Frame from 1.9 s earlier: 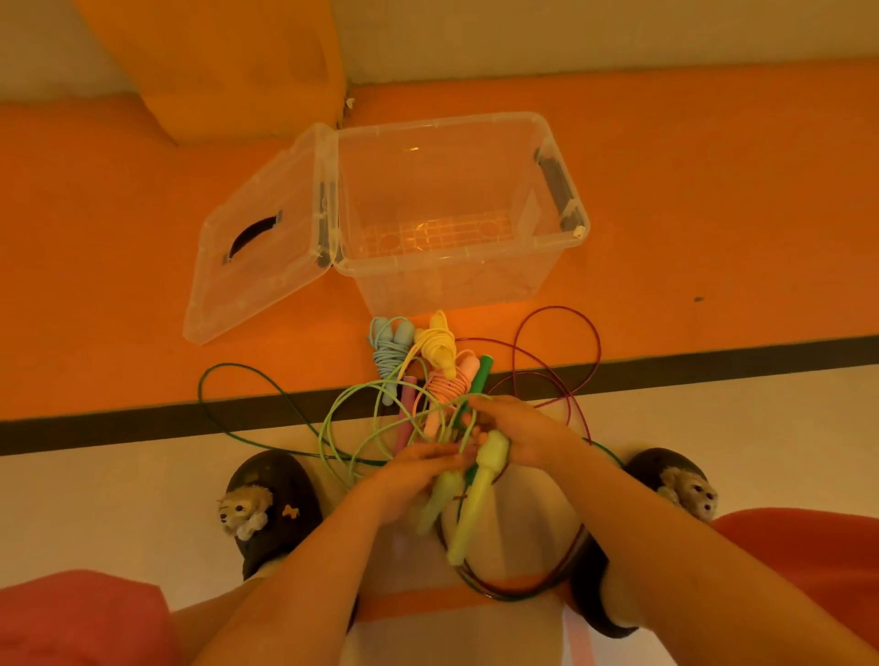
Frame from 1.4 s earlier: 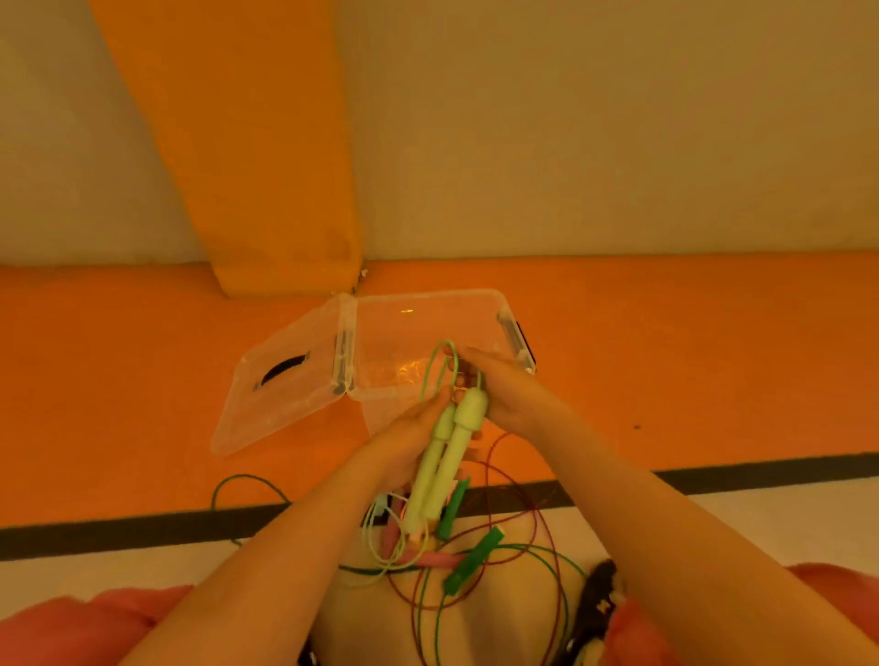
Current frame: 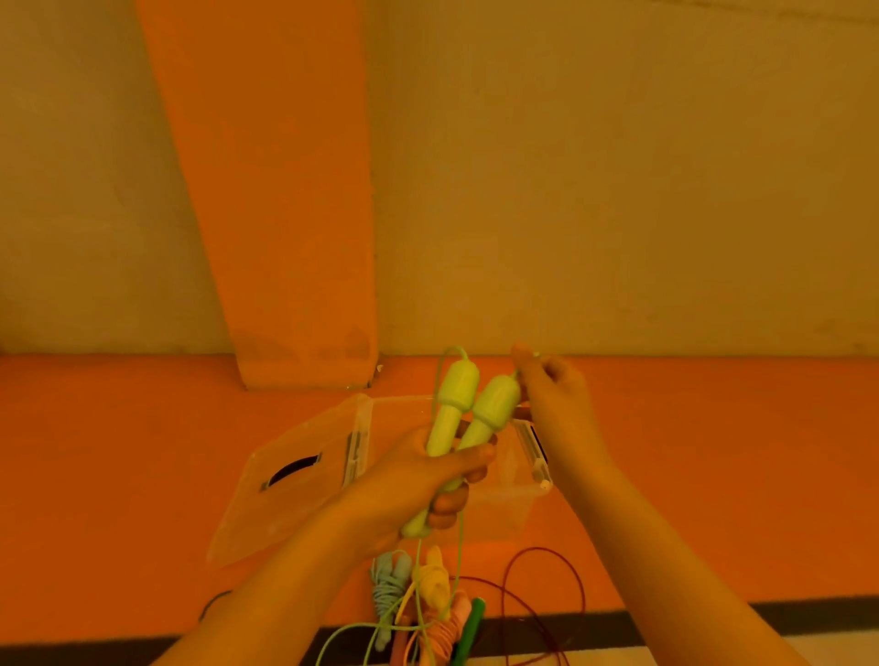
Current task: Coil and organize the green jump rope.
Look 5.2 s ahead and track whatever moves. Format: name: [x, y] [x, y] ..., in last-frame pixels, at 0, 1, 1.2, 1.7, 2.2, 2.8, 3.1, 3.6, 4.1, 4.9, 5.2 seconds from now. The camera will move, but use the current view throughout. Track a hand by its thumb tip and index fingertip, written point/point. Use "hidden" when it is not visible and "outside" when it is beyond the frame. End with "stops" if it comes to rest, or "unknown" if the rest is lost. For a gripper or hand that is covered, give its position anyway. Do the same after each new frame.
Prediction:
light green jump rope: [460, 426] [468, 415] [417, 380] [436, 400] [369, 382] [448, 405] [416, 370] [439, 404] [442, 401] [490, 432] [478, 428]
left hand: [494, 453]/[494, 446] [509, 444]/[497, 429] [464, 396]/[453, 380] [478, 415]/[467, 416] [404, 392]/[394, 384] [487, 426]/[487, 430] [462, 378]/[459, 390] [481, 413]/[480, 414] [475, 416]/[476, 428] [533, 453]/[525, 465] [525, 461]/[512, 460]
right hand: [511, 345]/[509, 370] [536, 340]/[477, 396] [475, 390]/[441, 415] [469, 416]/[465, 454] [487, 504]/[480, 522] [530, 349]/[509, 361] [429, 522]/[419, 521] [520, 372]/[502, 386] [560, 338]/[539, 335] [537, 336]/[492, 321] [537, 352]/[466, 391]

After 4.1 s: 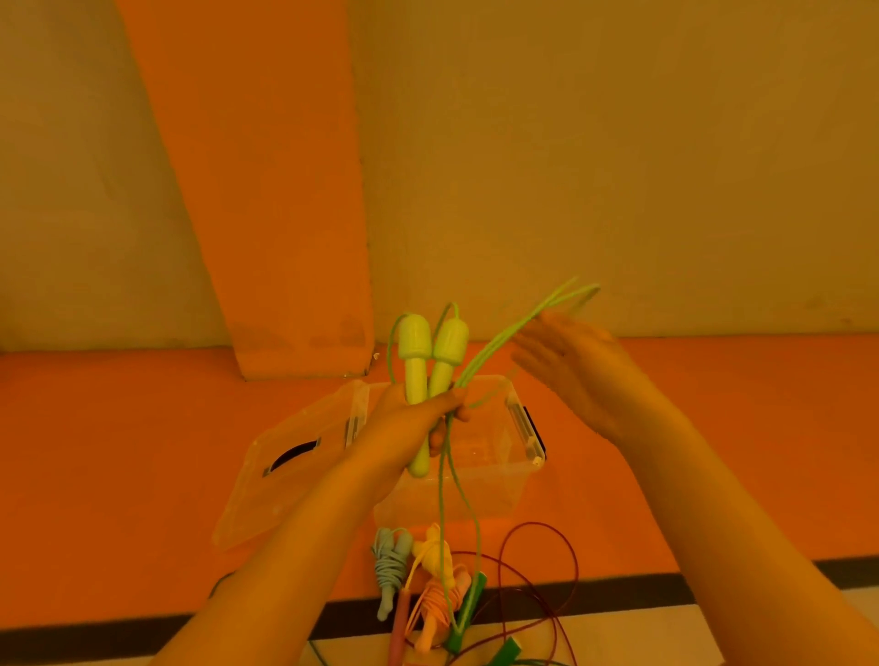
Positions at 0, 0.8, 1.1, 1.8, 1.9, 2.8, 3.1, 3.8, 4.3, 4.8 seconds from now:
light green jump rope: [430, 378] [472, 402] [462, 400] [462, 391] [471, 379] [471, 374] [448, 354] [446, 364] [432, 360] [454, 390]
left hand: [462, 390]/[462, 401] [512, 419]/[505, 432] [505, 427]/[494, 428] [503, 427]/[503, 426] [502, 412]/[505, 415] [490, 396]/[489, 411] [465, 375]/[472, 383] [463, 391]/[465, 400] [447, 380]/[449, 386] [462, 426]/[462, 418]
right hand: [540, 314]/[521, 312] [513, 310]/[473, 299] [515, 326]/[452, 367] [450, 374]/[454, 410] [458, 362]/[466, 393] [463, 355]/[455, 383] [478, 349]/[460, 404] [468, 395]/[466, 431] [461, 418]/[476, 439] [464, 393]/[467, 392]

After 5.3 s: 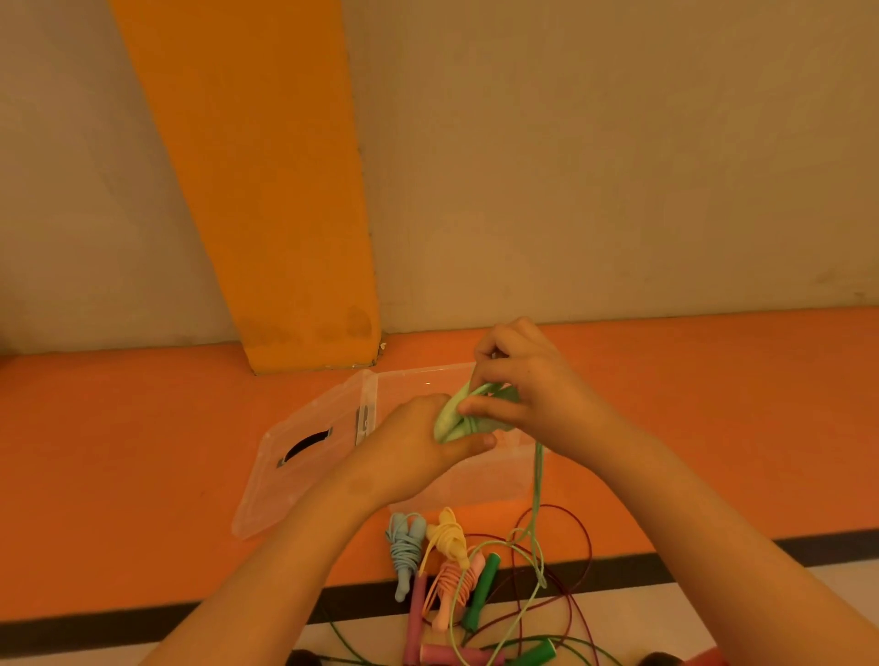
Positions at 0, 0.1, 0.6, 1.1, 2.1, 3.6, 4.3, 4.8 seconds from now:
light green jump rope: [464, 415] [467, 424] [487, 403] [477, 358] [467, 353] [443, 347] [441, 359] [440, 397]
left hand: [495, 438]/[482, 433] [488, 446]/[475, 444] [490, 434]/[477, 440] [481, 380]/[497, 399] [480, 370]/[484, 393] [470, 363]/[470, 352] [457, 389]/[448, 367] [461, 443]/[456, 404]
right hand: [453, 403]/[467, 394] [451, 417]/[468, 403] [491, 351]/[486, 339] [515, 329]/[470, 320] [471, 335]/[461, 389] [466, 359]/[457, 359] [467, 382]/[466, 379] [451, 402]/[444, 394]

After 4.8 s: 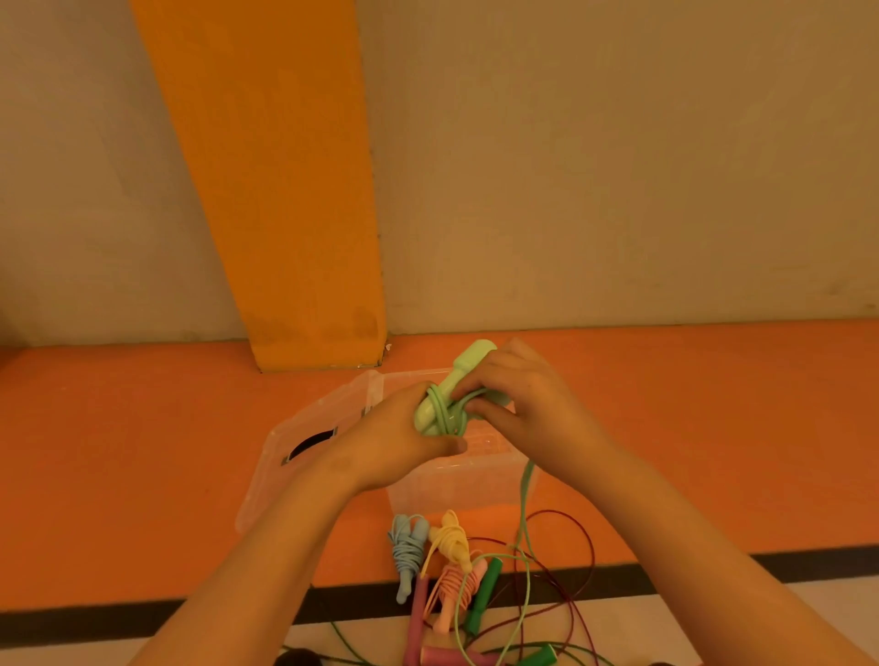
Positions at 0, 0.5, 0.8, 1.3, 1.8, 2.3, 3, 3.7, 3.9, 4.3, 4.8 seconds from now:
light green jump rope: [450, 398] [455, 409] [464, 409] [485, 433] [482, 421] [475, 432] [476, 439] [482, 375] [480, 366] [473, 353] [469, 354]
left hand: [470, 445]/[465, 406] [474, 432]/[463, 427] [468, 438]/[459, 430] [490, 466]/[480, 465] [479, 452]/[468, 453] [476, 465]/[460, 465] [484, 475]/[476, 467] [493, 423]/[480, 413] [490, 406]/[479, 407] [490, 385]/[481, 388] [493, 379]/[477, 351]
right hand: [462, 404]/[454, 396] [458, 408]/[452, 390] [484, 389]/[471, 376] [477, 385]/[482, 372] [505, 368]/[519, 355] [496, 371]/[489, 386] [465, 422]/[456, 415] [504, 408]/[481, 354] [494, 400]/[480, 352] [488, 353]/[482, 388] [480, 344]/[491, 397]

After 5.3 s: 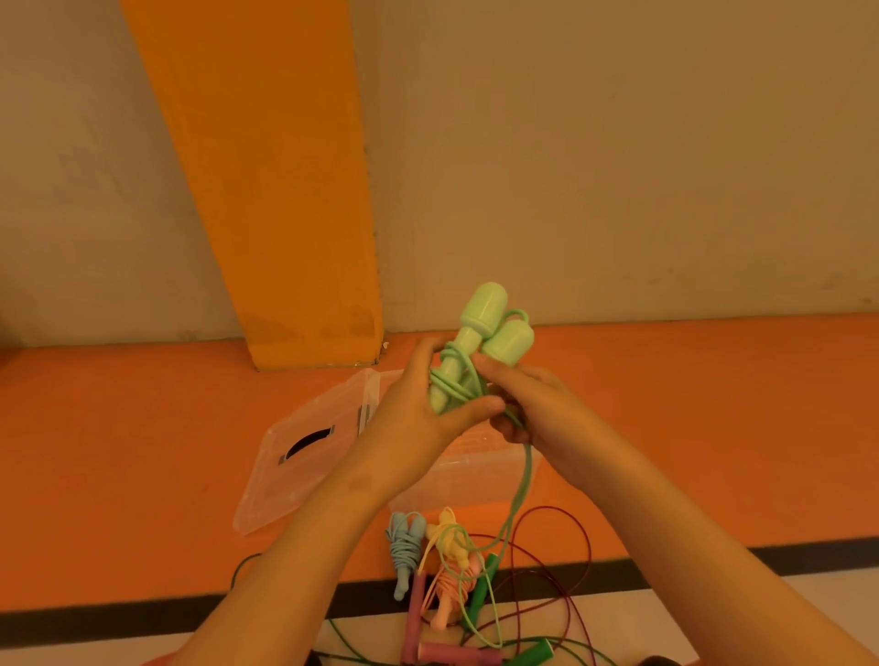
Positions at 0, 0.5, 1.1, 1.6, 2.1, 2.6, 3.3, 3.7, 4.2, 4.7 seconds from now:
light green jump rope: [471, 357] [467, 358] [454, 342] [444, 361] [473, 420] [467, 458] [460, 385] [464, 385] [451, 340] [423, 360]
left hand: [501, 396]/[474, 355] [438, 353]/[443, 382] [470, 359]/[453, 358] [456, 380]/[447, 369] [500, 441]/[471, 431] [478, 463]/[478, 457] [460, 392]/[461, 406] [459, 383]/[463, 418] [451, 349]/[455, 332] [430, 366]/[423, 363]
right hand: [471, 354]/[473, 392] [445, 377]/[450, 419] [457, 374]/[467, 397] [476, 410]/[493, 426] [473, 400]/[477, 394] [446, 432]/[452, 418] [454, 433]/[430, 370] [451, 425]/[437, 382] [450, 371]/[461, 387] [479, 378]/[485, 378]

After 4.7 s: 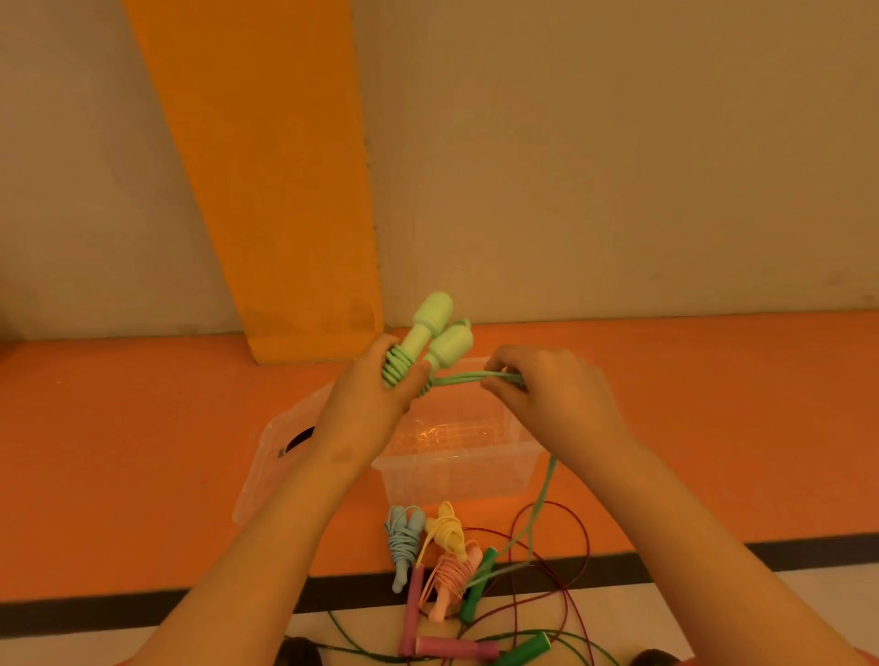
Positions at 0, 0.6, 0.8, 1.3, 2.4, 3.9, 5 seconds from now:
light green jump rope: [422, 353] [446, 441] [446, 439] [426, 411] [450, 355] [447, 330] [472, 444]
left hand: [429, 359]/[422, 356] [459, 458]/[455, 433] [460, 446]/[453, 436] [420, 393]/[424, 415] [434, 330]/[460, 395] [443, 330]/[443, 330] [473, 441]/[471, 437]
right hand: [478, 371]/[484, 372] [442, 441]/[439, 429] [437, 426]/[446, 394] [470, 413]/[456, 354] [455, 424]/[451, 367] [469, 366]/[470, 402] [465, 390]/[465, 388]

